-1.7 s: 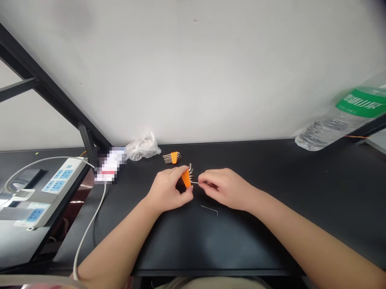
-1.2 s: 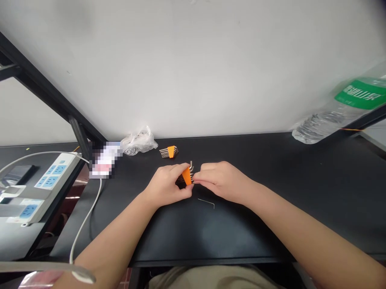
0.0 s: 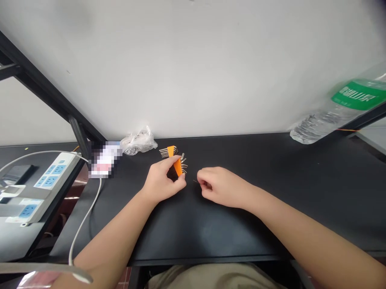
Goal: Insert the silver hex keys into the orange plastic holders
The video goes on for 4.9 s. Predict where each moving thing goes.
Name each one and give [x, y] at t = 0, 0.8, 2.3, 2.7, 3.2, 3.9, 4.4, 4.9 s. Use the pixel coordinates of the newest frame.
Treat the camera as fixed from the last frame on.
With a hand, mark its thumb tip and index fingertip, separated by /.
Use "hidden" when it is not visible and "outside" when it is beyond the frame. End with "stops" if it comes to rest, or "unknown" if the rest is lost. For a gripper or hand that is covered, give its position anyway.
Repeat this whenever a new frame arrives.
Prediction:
orange plastic hex key holder: [178, 167] [186, 175] [193, 165] [209, 148] stops
orange plastic hex key holder: [171, 151] [171, 151] [171, 151] [169, 153] [183, 164] [194, 171] [193, 172] [191, 169]
bunch of silver hex keys: [164, 152] [164, 152] [164, 152] [173, 152] [188, 163] [190, 175] [190, 176] [199, 164]
bunch of silver hex keys: hidden hidden [187, 170] [203, 151] stops
left hand: [181, 175]/[181, 159] [188, 182]/[190, 166] [189, 172]/[188, 156] [173, 160]/[172, 151] [191, 174]/[187, 159] [201, 178]/[193, 170] [198, 178]/[191, 172] [197, 177]/[187, 173]
right hand: [207, 187]/[207, 191] [206, 179]/[200, 185] [195, 164]/[194, 158] [213, 149]/[212, 142] [196, 166]/[190, 154] [192, 158]/[190, 160] [192, 160]/[188, 163] [199, 152]/[196, 159]

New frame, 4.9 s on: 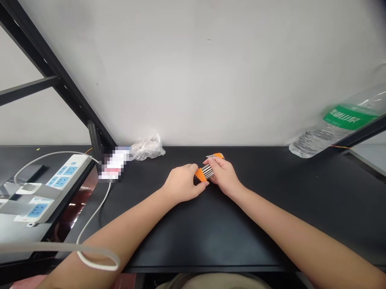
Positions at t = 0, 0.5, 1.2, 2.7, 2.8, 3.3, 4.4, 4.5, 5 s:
bunch of silver hex keys: [207, 171] [209, 171] [213, 174] [210, 180] stops
large silver hex key: hidden hidden hidden [209, 175] [211, 174] [208, 166] hidden hidden hidden
silver hex key: hidden hidden hidden hidden hidden hidden [215, 174] [217, 174] [206, 168]
left hand: [205, 183]/[196, 180] [206, 184]/[197, 181] [200, 179]/[193, 176] [198, 178]/[195, 170] [198, 178]/[196, 169] [200, 179]/[199, 169] [199, 180]/[198, 170] [199, 180]/[198, 170] [200, 183]/[199, 174]
right hand: [209, 159]/[205, 166] [211, 158]/[208, 165] [213, 163]/[211, 166] [222, 174]/[217, 176] [223, 174]/[220, 175] [221, 169]/[216, 169] [227, 175]/[226, 175] [227, 175]/[227, 175] [219, 169]/[215, 172]

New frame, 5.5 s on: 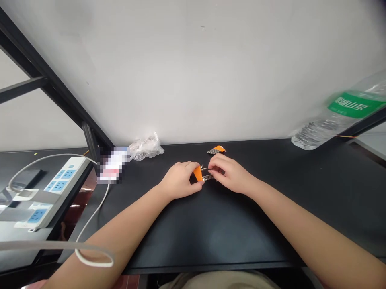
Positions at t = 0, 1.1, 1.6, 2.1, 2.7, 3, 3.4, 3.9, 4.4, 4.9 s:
silver hex key: hidden [214, 171] [207, 170] [206, 170] [207, 171] hidden hidden hidden hidden hidden
left hand: [202, 183]/[201, 174] [201, 181]/[198, 168] [201, 181]/[201, 168] [201, 182]/[201, 169] [201, 182]/[201, 169] [203, 185]/[204, 175] [201, 183]/[204, 167] [199, 180]/[201, 163] [195, 180]/[199, 163] [196, 183]/[201, 166]
right hand: [214, 172]/[211, 172] [225, 177]/[226, 176] [217, 170]/[215, 175] [219, 169]/[214, 174] [219, 171]/[214, 176] [212, 177]/[207, 180] [214, 172]/[215, 172] [219, 178]/[219, 180] [219, 180]/[219, 181] [221, 181]/[222, 182]

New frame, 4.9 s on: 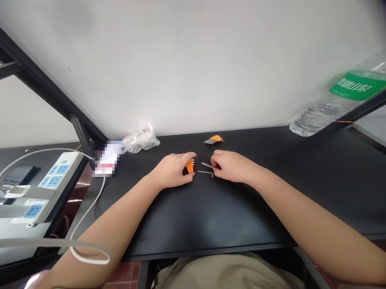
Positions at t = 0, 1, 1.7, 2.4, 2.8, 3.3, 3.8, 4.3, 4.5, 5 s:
orange plastic hex key holder: [190, 166] [190, 165] [192, 165] [192, 164] stops
silver hex key: [207, 165] [206, 166] [199, 164] hidden hidden hidden hidden hidden hidden hidden
silver hex key: hidden hidden hidden [205, 170] [204, 164] [202, 162] [202, 163] [198, 162] hidden hidden
right hand: [216, 171]/[218, 171] [216, 171]/[217, 171] [208, 165]/[206, 171] [216, 173]/[217, 175] [216, 170]/[216, 171] [215, 165]/[215, 169] [212, 163]/[209, 169] [205, 163]/[201, 167] [209, 164]/[207, 167] [217, 172]/[218, 174]

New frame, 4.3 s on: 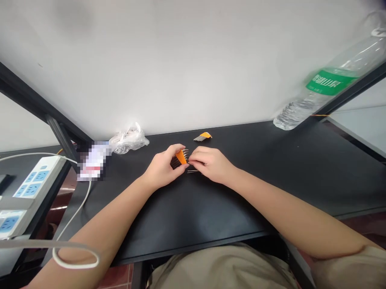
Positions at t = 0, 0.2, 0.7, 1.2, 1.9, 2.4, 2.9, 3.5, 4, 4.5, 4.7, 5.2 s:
thin silver hex key: hidden [195, 170] [197, 165] [191, 162] [190, 162] [187, 161] hidden hidden hidden hidden hidden hidden
thin silver hex key: hidden [194, 172] [194, 172] [194, 172] [194, 172] [194, 172] [194, 172] [194, 164] [194, 170] [192, 163] stops
right hand: [194, 161]/[190, 165] [199, 161]/[197, 164] [207, 169]/[208, 170] [202, 165]/[200, 168] [198, 161]/[195, 164] [191, 161]/[189, 164] [201, 173]/[199, 172] [200, 169]/[202, 168] [205, 170]/[205, 172] [201, 168]/[203, 170] [200, 168]/[201, 171] [200, 166]/[199, 170]

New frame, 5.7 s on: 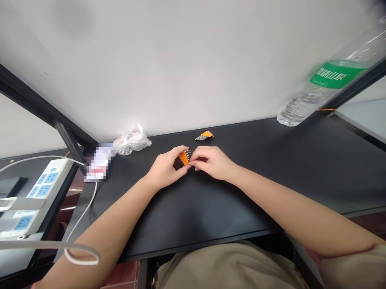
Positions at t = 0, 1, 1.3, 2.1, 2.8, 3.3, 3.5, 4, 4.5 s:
orange plastic hex key holder: [207, 134] [202, 151] [198, 160] [188, 162] [188, 162] [188, 162] [188, 162] [186, 165] [186, 165]
orange plastic hex key holder: [183, 158] [175, 152] stops
bunch of silver hex keys: [201, 137] [195, 153] [190, 161] [184, 167] [193, 158] [194, 156] [195, 155] [196, 153] [200, 157]
left hand: [189, 167]/[188, 150] [178, 160]/[183, 159] [184, 165]/[189, 154] [193, 168]/[189, 160] [194, 170]/[185, 168] [193, 169]/[186, 165] [193, 170]/[186, 166] [194, 170]/[183, 170] [191, 171]/[181, 171]
right hand: [193, 163]/[193, 167] [202, 158]/[196, 149] [195, 168]/[189, 156] [188, 157]/[186, 154] [191, 150]/[189, 154] [194, 146]/[190, 148] [195, 145]/[191, 147] [198, 140]/[196, 145] [199, 148]/[201, 151]

